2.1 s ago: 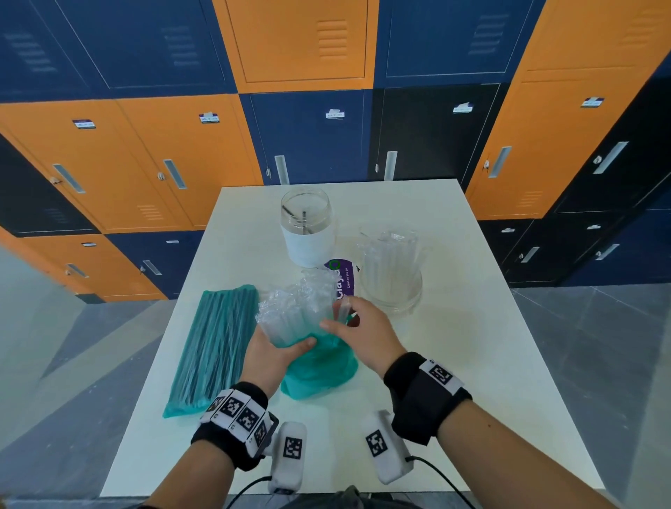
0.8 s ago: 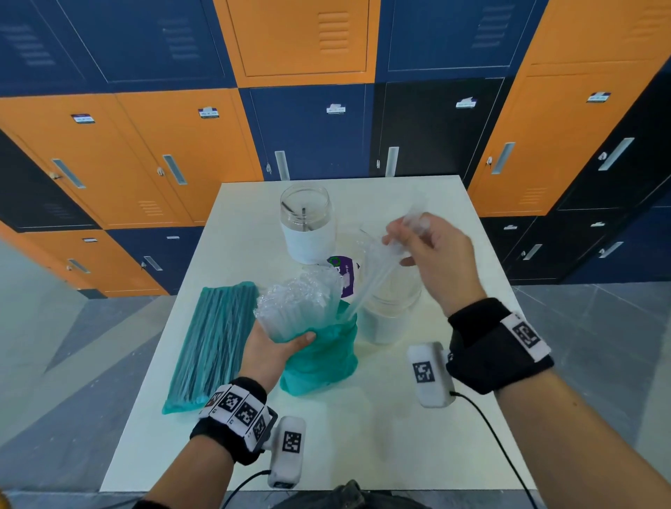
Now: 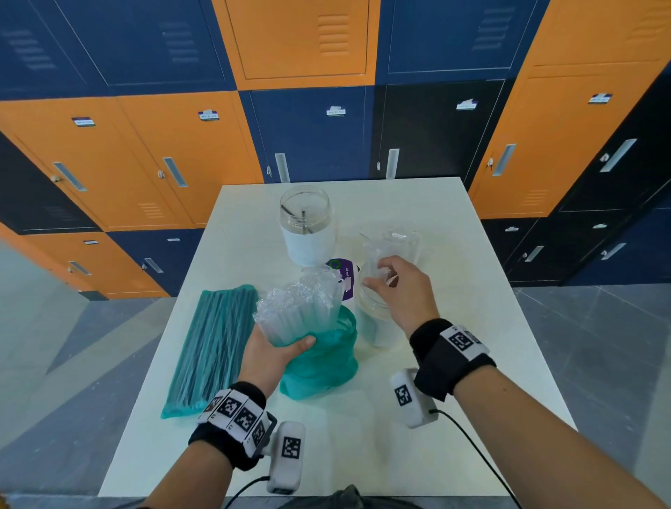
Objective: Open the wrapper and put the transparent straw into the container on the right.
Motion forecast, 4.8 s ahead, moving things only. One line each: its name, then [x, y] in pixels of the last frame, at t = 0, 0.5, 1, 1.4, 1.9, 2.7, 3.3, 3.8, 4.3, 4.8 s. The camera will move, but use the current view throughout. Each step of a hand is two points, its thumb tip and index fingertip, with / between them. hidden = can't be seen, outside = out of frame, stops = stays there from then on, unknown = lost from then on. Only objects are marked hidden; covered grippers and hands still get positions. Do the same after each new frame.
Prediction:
small bunch of clear straws: hidden hidden hidden [357, 301] [400, 241] [381, 282] hidden hidden hidden hidden
small bunch of clear straws: hidden hidden hidden hidden hidden hidden hidden [360, 293] [432, 218] [407, 283]
right hand: [363, 278]/[374, 269] [370, 291]/[367, 269] [324, 315]/[341, 309] [339, 303]/[342, 298] [417, 187]/[413, 199] [372, 274]/[384, 276] [319, 314]/[332, 309] [358, 272]/[364, 286] [444, 190]/[439, 200] [402, 276]/[414, 286]

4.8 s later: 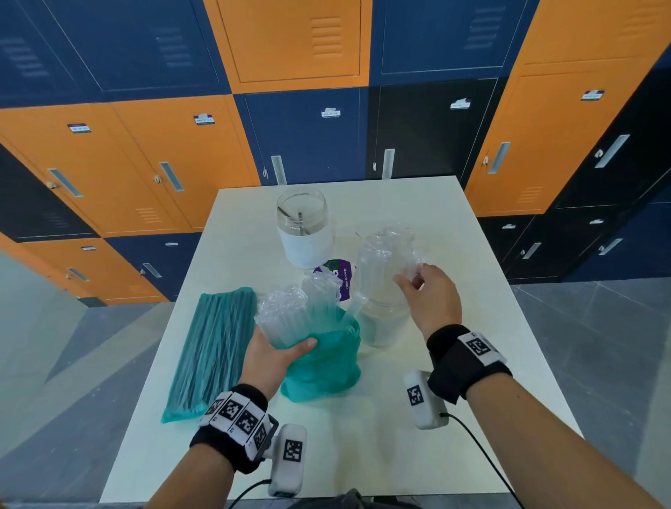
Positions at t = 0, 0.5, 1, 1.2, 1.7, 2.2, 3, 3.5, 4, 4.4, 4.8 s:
large bundle of clear straws: [295, 311] [292, 311] [290, 313] [288, 313] [288, 314] [288, 315] [286, 315] [290, 314] [282, 314] stops
small bunch of clear straws: hidden hidden hidden [349, 299] [405, 247] [405, 272] hidden hidden hidden hidden hidden
small bunch of clear straws: hidden hidden hidden hidden hidden hidden hidden hidden [356, 288] [428, 216] [398, 280]
right hand: [399, 275]/[412, 284] [369, 290]/[384, 285] [318, 310]/[326, 303] [336, 296]/[342, 300] [426, 203]/[419, 208] [407, 250]/[410, 251] [365, 284]/[370, 276] [317, 312]/[326, 306] [355, 265]/[354, 274] [438, 181]/[432, 191] [396, 273]/[416, 291]

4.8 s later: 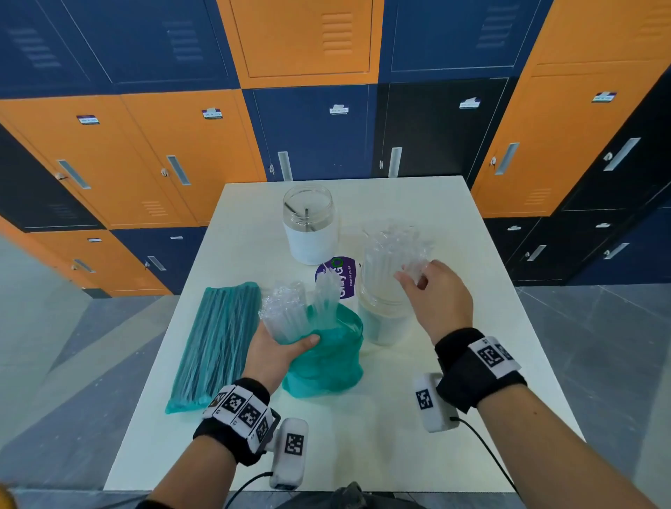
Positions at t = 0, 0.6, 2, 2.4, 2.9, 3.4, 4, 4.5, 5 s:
small bunch of clear straws: hidden hidden [426, 212] [407, 272] hidden hidden hidden hidden hidden
small bunch of clear straws: hidden hidden hidden hidden [328, 295] [326, 295] [341, 304] [408, 246] [406, 271]
right hand: [402, 271]/[421, 290] [394, 279]/[426, 272] [430, 174]/[432, 179] [400, 270]/[419, 258] [405, 260]/[402, 234] [335, 302]/[327, 254] [322, 315]/[319, 312] [421, 206]/[415, 218] [402, 259]/[423, 270]

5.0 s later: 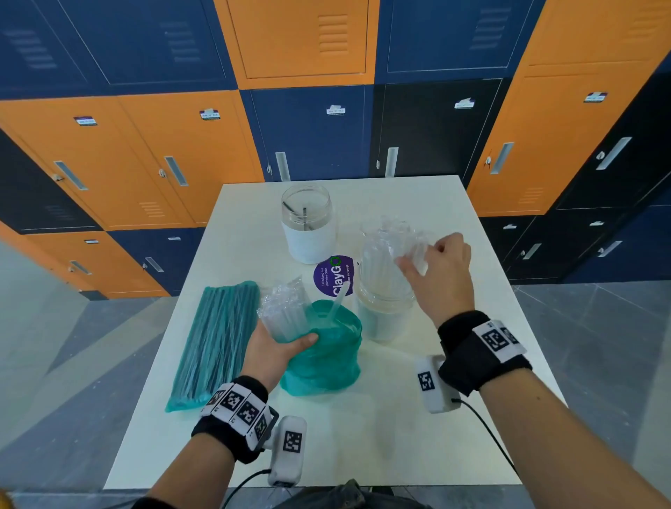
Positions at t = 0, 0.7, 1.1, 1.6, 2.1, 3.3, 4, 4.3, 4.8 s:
green plastic wrapper bag: [324, 351] [321, 349] [324, 348] [327, 362] [326, 347] [324, 352] [320, 366] [323, 366] [328, 356]
small bunch of clear straws: hidden hidden hidden [336, 301] [365, 263] hidden hidden hidden hidden
small bunch of clear straws: hidden hidden hidden hidden hidden hidden [329, 298] [337, 303] [370, 278]
left hand: [316, 338]/[290, 312] [313, 336]/[288, 309] [319, 338]/[294, 313] [327, 344]/[306, 316] [320, 336]/[299, 313] [317, 337]/[297, 314] [316, 337]/[301, 316] stops
right hand: [400, 256]/[420, 266] [401, 263]/[403, 257] [339, 295]/[343, 261] [319, 314]/[316, 290] [369, 236]/[370, 234] [392, 271]/[392, 240] [321, 313]/[324, 304] [334, 316]/[338, 309] [372, 258]/[372, 260]

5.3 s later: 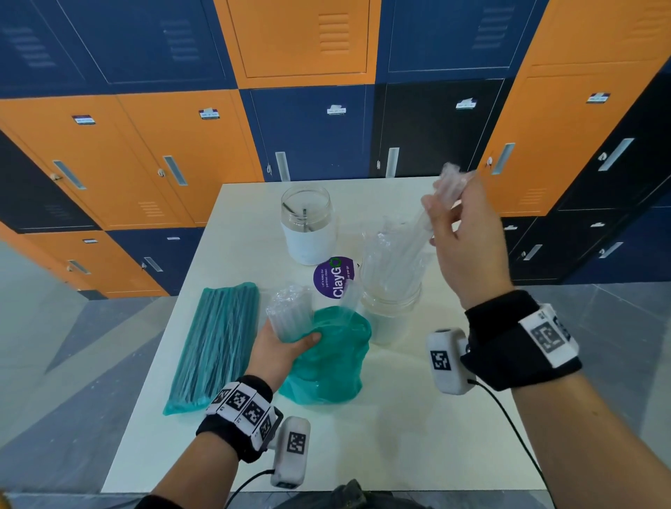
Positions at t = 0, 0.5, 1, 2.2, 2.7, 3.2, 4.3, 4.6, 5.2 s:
small bunch of clear straws: [419, 233] [397, 274] hidden hidden hidden hidden hidden hidden hidden
small bunch of clear straws: hidden hidden hidden [429, 221] [382, 268] hidden hidden hidden hidden
small bunch of clear straws: hidden hidden hidden hidden hidden hidden [392, 251] [427, 217] [389, 266]
right hand: [427, 194]/[437, 190] [387, 273]/[396, 257] [344, 302]/[344, 271] [459, 169]/[451, 170] [375, 250]/[376, 243] [356, 279]/[355, 270] [403, 209]/[397, 215] [443, 172]/[441, 175] [386, 255]/[385, 241]

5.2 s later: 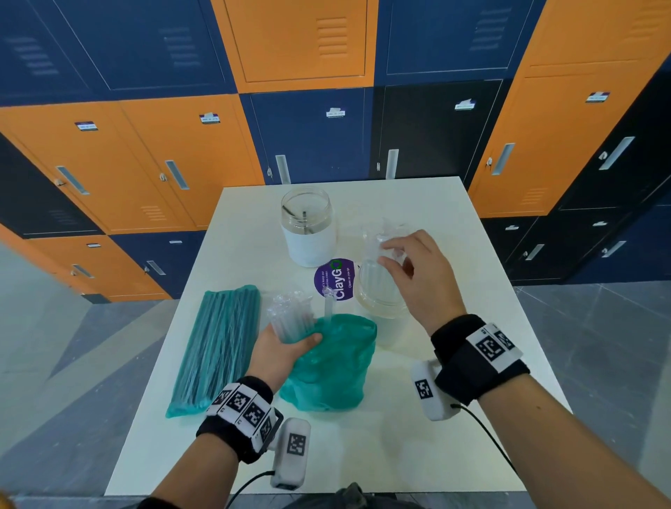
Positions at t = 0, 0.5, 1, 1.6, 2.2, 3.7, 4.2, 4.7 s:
green plastic wrapper bag: [331, 363] [329, 364] [330, 378] [334, 369] [334, 368] [335, 375] [340, 364] [341, 366]
large bundle of clear straws: [291, 318] [292, 316] [297, 321] [296, 319] [294, 319] [308, 319] [301, 319] [301, 320]
small bunch of clear straws: hidden [333, 298] [332, 310] [425, 229] [396, 268] hidden hidden hidden
small bunch of clear straws: hidden hidden hidden hidden hidden [334, 304] [409, 230] [417, 234]
left hand: [320, 336]/[308, 322] [320, 337]/[310, 321] [326, 344]/[314, 320] [324, 340]/[313, 319] [324, 340]/[312, 320] [327, 339]/[323, 322] stops
right hand: [384, 257]/[384, 243] [345, 291]/[349, 281] [321, 312]/[327, 314] [441, 185]/[433, 176] [395, 269]/[397, 247] [327, 318]/[333, 319] [412, 203]/[418, 205] [424, 215]/[431, 222]

